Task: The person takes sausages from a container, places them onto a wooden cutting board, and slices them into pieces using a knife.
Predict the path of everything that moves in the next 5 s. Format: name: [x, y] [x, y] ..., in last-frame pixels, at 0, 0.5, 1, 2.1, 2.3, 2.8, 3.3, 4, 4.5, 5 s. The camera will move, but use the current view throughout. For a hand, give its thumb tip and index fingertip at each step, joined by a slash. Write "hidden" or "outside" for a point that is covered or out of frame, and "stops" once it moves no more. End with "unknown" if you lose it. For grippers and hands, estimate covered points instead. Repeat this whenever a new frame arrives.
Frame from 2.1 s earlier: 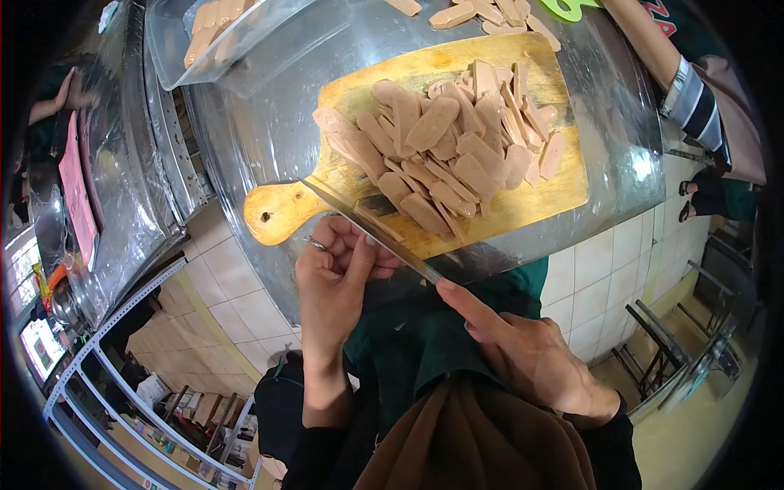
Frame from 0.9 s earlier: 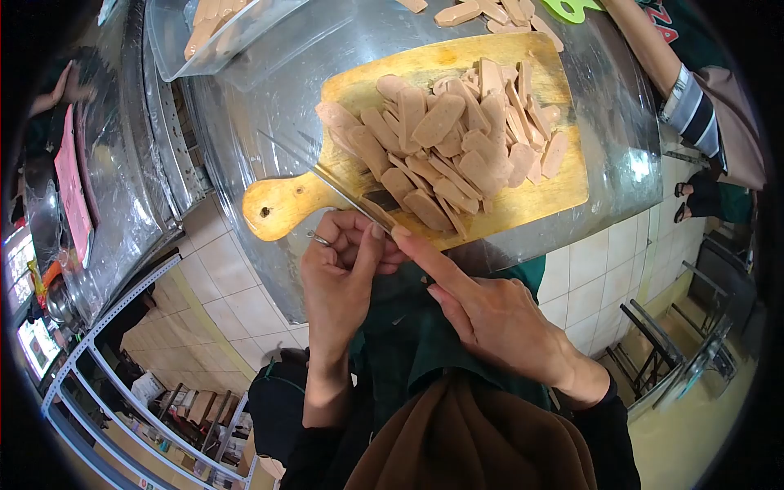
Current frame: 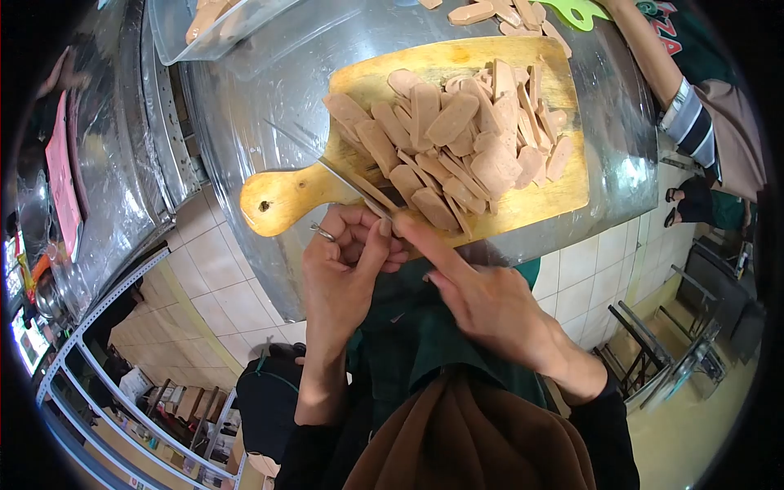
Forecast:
large kitchen knife with black handle: [365, 196] [456, 193] [544, 156] [560, 159] [563, 159] [564, 176] [557, 159] [556, 163] [558, 157] [554, 154]
clump of pale sausages: [213, 15] [213, 15] [213, 15] [213, 15] [213, 15] outside [159, 12] outside stops
pale sausage piece: [379, 208] [385, 215] [415, 188] hidden hidden hidden hidden hidden hidden hidden
short pale sausage: hidden hidden hidden hidden hidden hidden [133, 31] outside outside outside
left hand: [384, 220]/[380, 222] [384, 219]/[380, 221] [411, 167]/[400, 169] [235, 25]/[199, 21] outside outside [146, 13]/[129, 5] outside outside outside
right hand: [436, 281]/[419, 216] [519, 270]/[489, 205] [572, 230]/[552, 174] [575, 236]/[563, 182] [576, 244]/[564, 189] [573, 259]/[566, 205] [569, 246]/[561, 193] [569, 240]/[559, 190] [567, 238]/[557, 187] [561, 245]/[553, 187]

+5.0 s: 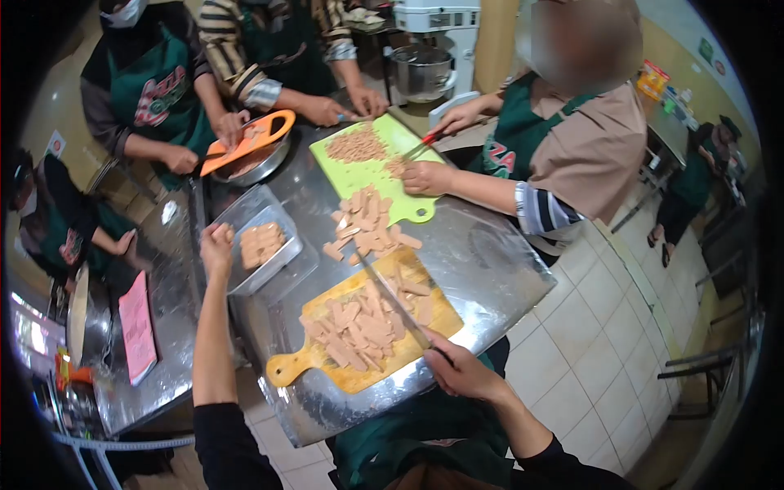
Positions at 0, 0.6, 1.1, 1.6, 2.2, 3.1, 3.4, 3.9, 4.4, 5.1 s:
large kitchen knife with black handle: [402, 312] [391, 290] [365, 292] [297, 248] [285, 251] [227, 198] [290, 255] [368, 365] [340, 370] [357, 358]
pile of sausage slices: [360, 321] [360, 321] [360, 321] [360, 321] [360, 321] [360, 321] [360, 321] [360, 321] [375, 320] [379, 314]
short pale sausage: [225, 233] [251, 267] [338, 330] [300, 280] [290, 282] hidden hidden [300, 365] [309, 365] [308, 367]
left hand: [220, 226]/[217, 226] [242, 265]/[248, 252] [341, 338]/[314, 292] [295, 289]/[292, 258] [270, 286]/[272, 262] [215, 225]/[217, 218] [227, 276]/[228, 263] [305, 362]/[291, 340] [316, 365]/[297, 347] [316, 364]/[295, 347]
right hand: [427, 356]/[417, 329] [403, 352]/[395, 320] [364, 332]/[350, 318] [304, 305]/[309, 284] [290, 296]/[296, 283] [236, 232]/[241, 226] [298, 288]/[298, 279] [408, 414]/[390, 365] [361, 405]/[350, 363] [377, 398]/[368, 355]

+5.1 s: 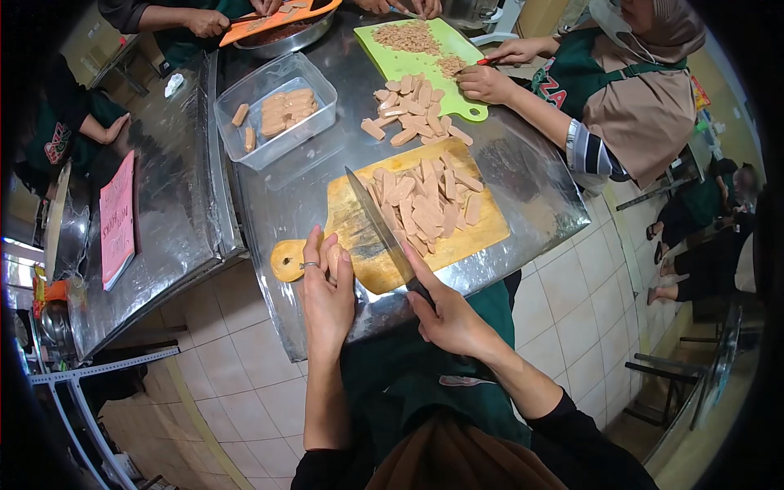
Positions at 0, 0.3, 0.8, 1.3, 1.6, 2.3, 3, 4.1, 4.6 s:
large kitchen knife with black handle: [394, 247] [410, 245] [414, 252] [409, 261] [414, 251] [417, 255] [415, 251] [414, 290] [410, 286]
short pale sausage: [330, 255] [330, 255] [374, 236] [375, 246] [371, 244] [388, 257] [381, 263] stops
left hand: [343, 251]/[316, 229] [344, 250]/[324, 229] [357, 243]/[348, 226] [374, 248]/[362, 235] [373, 249]/[357, 231] [384, 278]/[373, 255] [379, 263]/[362, 257] [371, 268]/[363, 261] [373, 273]/[359, 259]
right hand: [411, 301]/[408, 246] [428, 295]/[420, 237] [440, 311]/[428, 257] [437, 310]/[422, 264] [442, 302]/[431, 251] [440, 301]/[430, 246] [440, 300]/[432, 249] [473, 355]/[444, 297] [464, 346]/[435, 290]

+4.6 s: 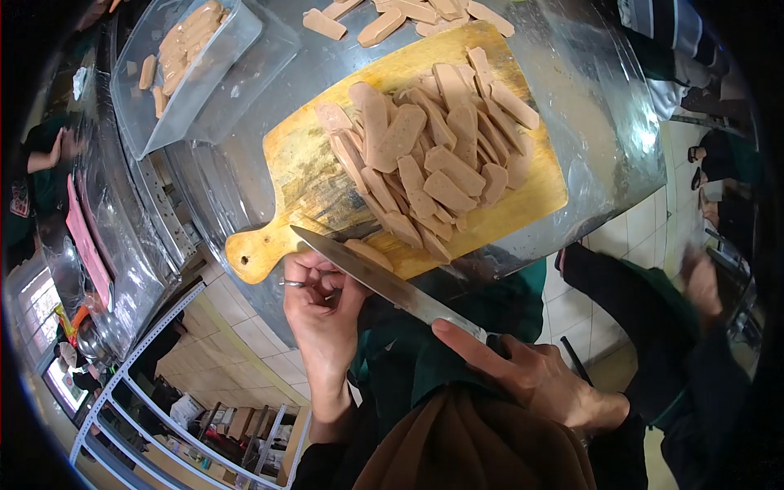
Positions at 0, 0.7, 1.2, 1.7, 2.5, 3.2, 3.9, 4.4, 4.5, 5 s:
large kitchen knife with black handle: [410, 300] [395, 270] [392, 283] [395, 294] [376, 270] [384, 260] [395, 284] [362, 267] [366, 268] [359, 261]
right hand: [476, 389]/[445, 321] [466, 338]/[429, 278] [478, 354]/[433, 303] [471, 378]/[431, 319] [461, 342]/[416, 286] [464, 327]/[427, 272] [474, 354]/[436, 308] [452, 339]/[403, 280] [455, 345]/[408, 286] [448, 336]/[404, 276]

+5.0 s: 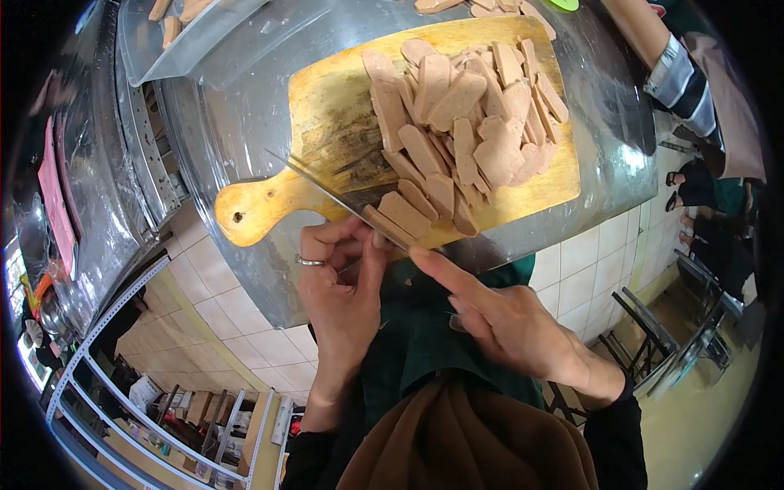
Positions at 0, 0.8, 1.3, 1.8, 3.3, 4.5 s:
large kitchen knife with black handle: [380, 228] [370, 212] [438, 188] [517, 206] [546, 183] [477, 189]
short pale sausage: [387, 228] [384, 220] [394, 222] [401, 216] hidden hidden
short pale sausage: [170, 32] [170, 32] [170, 32] [170, 32] hidden [457, 248]
left hand: [377, 235]/[356, 220] [377, 232]/[358, 218] [387, 236]/[355, 204] [415, 233]/[384, 190] [165, 6]/[154, 6] [441, 272]/[447, 232]
right hand: [466, 315]/[433, 246] [452, 290]/[422, 233] [485, 214]/[438, 170] [554, 259]/[513, 208] [571, 268]/[538, 210] [512, 268]/[487, 215]

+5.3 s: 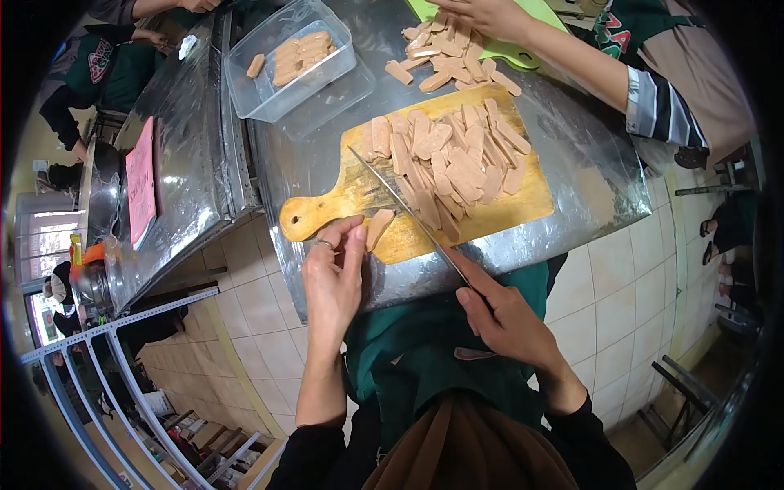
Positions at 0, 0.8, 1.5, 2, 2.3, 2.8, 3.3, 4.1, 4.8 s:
large kitchen knife with black handle: [429, 233] [420, 241] [435, 246] [422, 262] [424, 266] [420, 270] [414, 269] [386, 233] [394, 235]
left hand: [363, 231]/[352, 221] [387, 228]/[373, 216] [385, 228]/[373, 215] [383, 232]/[371, 218] [380, 234]/[369, 224] [382, 236]/[371, 229] [384, 238]/[370, 230] [385, 236]/[369, 230] [388, 231]/[373, 229]
right hand: [461, 298]/[450, 251] [448, 299]/[439, 249] [473, 319]/[459, 267] [471, 333]/[452, 282] [473, 340]/[455, 277] [468, 352]/[444, 290] [460, 349]/[441, 277] [443, 305]/[416, 248] [441, 304]/[426, 241]

